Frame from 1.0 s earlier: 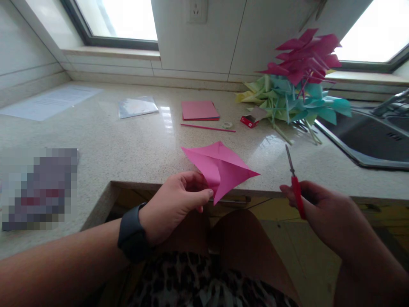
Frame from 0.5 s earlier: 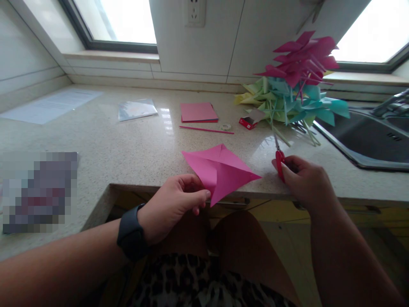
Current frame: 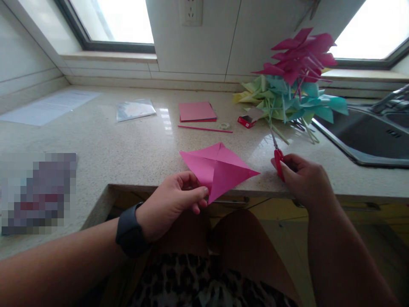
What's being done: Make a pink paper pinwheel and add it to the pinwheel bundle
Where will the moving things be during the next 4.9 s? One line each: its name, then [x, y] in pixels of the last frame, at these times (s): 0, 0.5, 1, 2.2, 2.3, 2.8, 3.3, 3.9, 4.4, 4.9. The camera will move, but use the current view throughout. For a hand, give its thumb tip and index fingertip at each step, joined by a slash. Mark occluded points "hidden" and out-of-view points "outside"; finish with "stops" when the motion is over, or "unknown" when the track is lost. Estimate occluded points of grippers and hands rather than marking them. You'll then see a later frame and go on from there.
pink pinwheel paper: [217, 169] [218, 163] [214, 160] [206, 152] stops
red-handled scissors: [277, 154] [278, 155] [279, 152] [249, 140] stops
small red pin box: [247, 121] [247, 121] [247, 121] [247, 121] [247, 121] [247, 121] [246, 117] [244, 112] [244, 122] [246, 126]
left hand: [213, 191]/[208, 190] [202, 172]/[198, 178] [212, 204]/[218, 183] [201, 185]/[213, 176] stops
right hand: [273, 161]/[276, 167] [274, 160]/[276, 168] [278, 159]/[278, 165] [254, 142]/[258, 142] [253, 140]/[259, 141] [254, 104]/[253, 105] [252, 115]/[250, 116] [252, 113]/[249, 113] [250, 121]/[244, 123] [250, 126]/[251, 132]

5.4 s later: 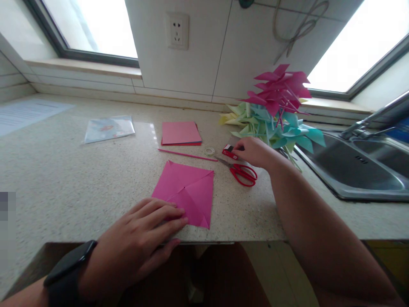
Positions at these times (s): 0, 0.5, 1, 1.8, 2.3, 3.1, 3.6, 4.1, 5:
pink pinwheel paper: [185, 189] [185, 189] [185, 189] [175, 194] [172, 194] stops
small metal pin: hidden hidden [232, 141] [206, 157] [186, 183] [171, 207] hidden hidden hidden
left hand: [174, 238]/[190, 225] [174, 237]/[189, 223] [176, 238]/[184, 223] [179, 238]/[181, 233] [167, 215]/[170, 210] [166, 208]/[169, 206] [166, 209]/[169, 207] [167, 212]/[169, 207] [165, 224]/[170, 225]
right hand: [234, 152]/[235, 157] [235, 143]/[235, 147] [233, 143]/[233, 144] [207, 159]/[207, 157] [190, 186]/[190, 184] [176, 207]/[173, 211] [174, 208]/[172, 211] [175, 208]/[176, 204] [204, 173]/[211, 175]

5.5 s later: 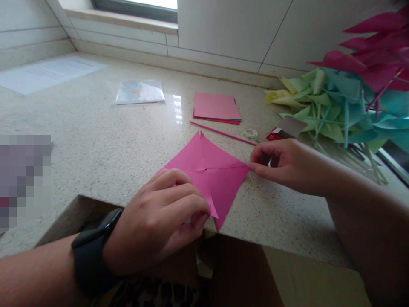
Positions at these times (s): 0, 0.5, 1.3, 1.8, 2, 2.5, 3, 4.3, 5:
pink pinwheel paper: [207, 171] [206, 173] [204, 172] [212, 171] [211, 170] [210, 167] [209, 167] [228, 166] [233, 154]
left hand: [203, 211]/[210, 214] [204, 211]/[210, 213] [205, 209]/[210, 207] [204, 204]/[212, 207] [203, 201]/[214, 204] [205, 199]/[212, 200] [200, 193]/[210, 194] [211, 197]/[223, 199] [214, 170]/[222, 170]
right hand: [249, 168]/[256, 172] [234, 173]/[239, 163] [227, 185]/[223, 182] [227, 186]/[219, 178] [224, 187]/[218, 179] [221, 193]/[218, 184] [219, 195]/[217, 188] [242, 141]/[246, 126] [252, 145]/[257, 138]

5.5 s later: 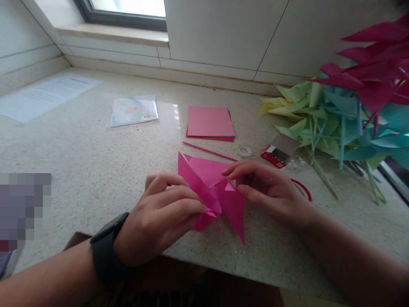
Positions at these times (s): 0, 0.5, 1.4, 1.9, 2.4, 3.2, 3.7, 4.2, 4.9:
pink pinwheel paper: [211, 189] [214, 193] [211, 201] [211, 199] [209, 199] [209, 196] [208, 195] [209, 199] [222, 200]
left hand: [199, 211]/[206, 212] [199, 215]/[208, 216] [200, 218]/[209, 217] [202, 219]/[209, 219] [202, 219]/[211, 219] [203, 218]/[210, 217] [207, 218]/[208, 215] [206, 218]/[209, 222] [216, 219]/[226, 209]
right hand: [238, 188]/[229, 181] [230, 195]/[228, 193] [233, 207]/[231, 206] [223, 207]/[227, 208] [219, 210]/[222, 211] [219, 216]/[219, 218] [218, 229]/[219, 224] [225, 206]/[220, 202] [234, 178]/[227, 162]

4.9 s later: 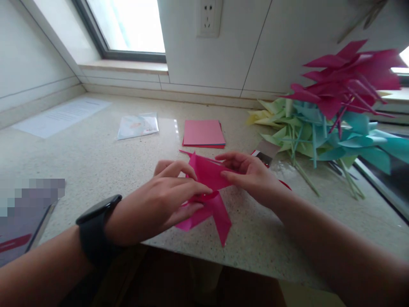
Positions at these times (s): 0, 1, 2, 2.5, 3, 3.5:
pink pinwheel paper: [208, 192] [216, 180] [213, 183] [211, 184] stops
left hand: [202, 205]/[210, 197] [202, 188]/[211, 192] [193, 198]/[212, 197] [194, 197]/[212, 197] [193, 197]/[211, 197] [190, 198]/[213, 197]
right hand: [218, 175]/[213, 162] [234, 179]/[224, 172] [223, 182]/[227, 176] [221, 189]/[225, 184] [220, 188]/[223, 183] [220, 186]/[220, 182]

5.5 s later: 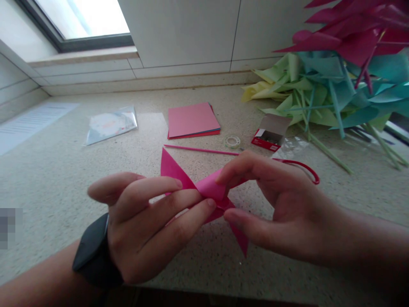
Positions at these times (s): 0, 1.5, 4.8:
pink pinwheel paper: [208, 194] [208, 172] [228, 185]
right hand: [222, 213]/[218, 191] [227, 181]/[246, 133] unknown

